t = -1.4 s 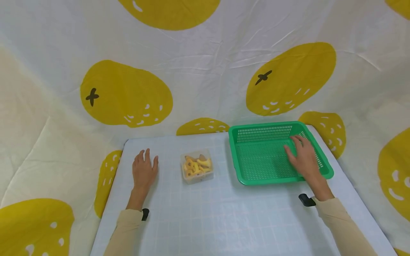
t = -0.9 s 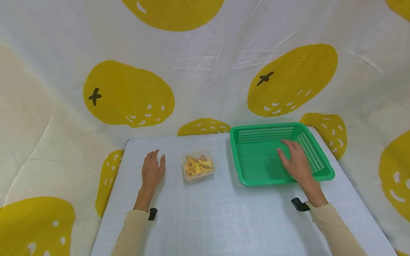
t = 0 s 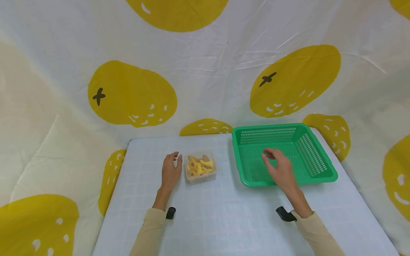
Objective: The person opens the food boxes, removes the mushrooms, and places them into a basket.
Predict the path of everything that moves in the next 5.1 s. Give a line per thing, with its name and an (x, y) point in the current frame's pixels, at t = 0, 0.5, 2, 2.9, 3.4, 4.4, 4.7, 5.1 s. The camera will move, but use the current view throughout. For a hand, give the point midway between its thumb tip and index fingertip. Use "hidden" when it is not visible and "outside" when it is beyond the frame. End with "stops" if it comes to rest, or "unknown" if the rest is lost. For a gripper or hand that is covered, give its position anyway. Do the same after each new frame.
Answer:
left hand: (178, 156) (183, 156) (185, 160) (189, 171) stops
right hand: (264, 155) (247, 162) (207, 181) (205, 180) (202, 179) stops

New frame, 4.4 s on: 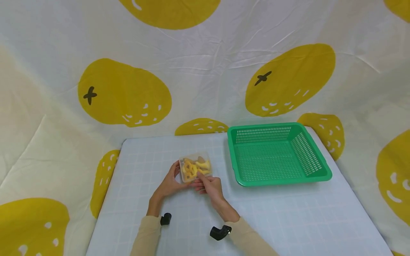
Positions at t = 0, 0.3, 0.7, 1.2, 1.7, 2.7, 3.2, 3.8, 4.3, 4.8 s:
left hand: (184, 173) (184, 173) (185, 173) (185, 173) (185, 173) (178, 163) stops
right hand: (195, 179) (195, 179) (195, 179) (195, 177) (203, 166) (206, 157) (204, 151) (202, 140) (204, 137) (203, 141)

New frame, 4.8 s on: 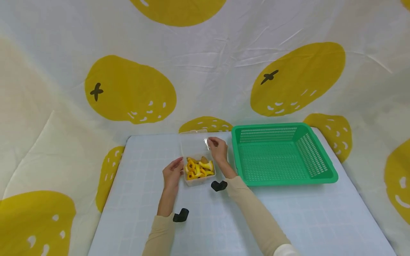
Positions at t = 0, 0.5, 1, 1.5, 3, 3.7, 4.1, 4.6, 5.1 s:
yellow mushroom: (208, 166) (208, 166) (208, 166) (204, 165) (230, 153) (248, 148) (251, 150) (248, 153) (245, 152)
right hand: (207, 139) (207, 142) (200, 156) (199, 166) (230, 148) (250, 143) (252, 147) (249, 149) (251, 144)

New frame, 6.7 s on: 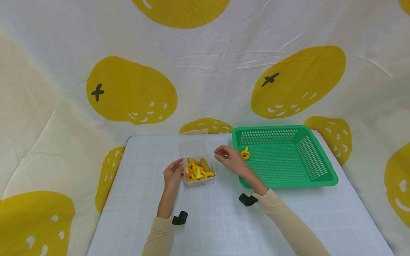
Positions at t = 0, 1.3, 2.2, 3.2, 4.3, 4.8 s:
yellow mushroom: (203, 172) (202, 171) (211, 163) (243, 154) (256, 161) (255, 161)
right hand: (214, 156) (196, 169) (211, 157) (244, 146) (257, 154) (256, 156)

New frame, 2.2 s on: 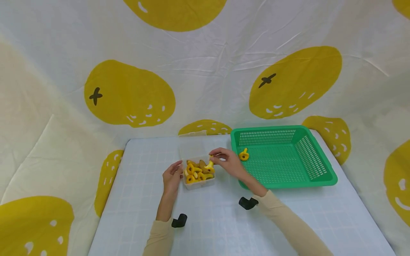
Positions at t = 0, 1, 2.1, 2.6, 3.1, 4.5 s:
yellow mushroom: (209, 165) (241, 155) (254, 162) (253, 161) (258, 161) (258, 161)
right hand: (210, 158) (243, 147) (256, 155) (255, 157) (254, 153) (217, 156)

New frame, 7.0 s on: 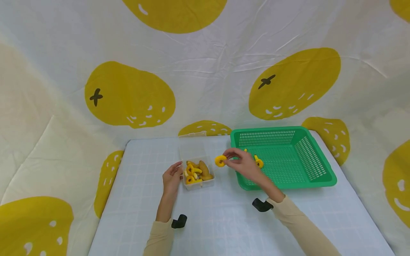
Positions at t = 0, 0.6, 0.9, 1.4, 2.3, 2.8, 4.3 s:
yellow mushroom: (221, 161) (244, 158) (250, 162) (248, 168) (246, 175) stops
right hand: (223, 160) (248, 158) (253, 162) (251, 169) (249, 178) (241, 168) (202, 164)

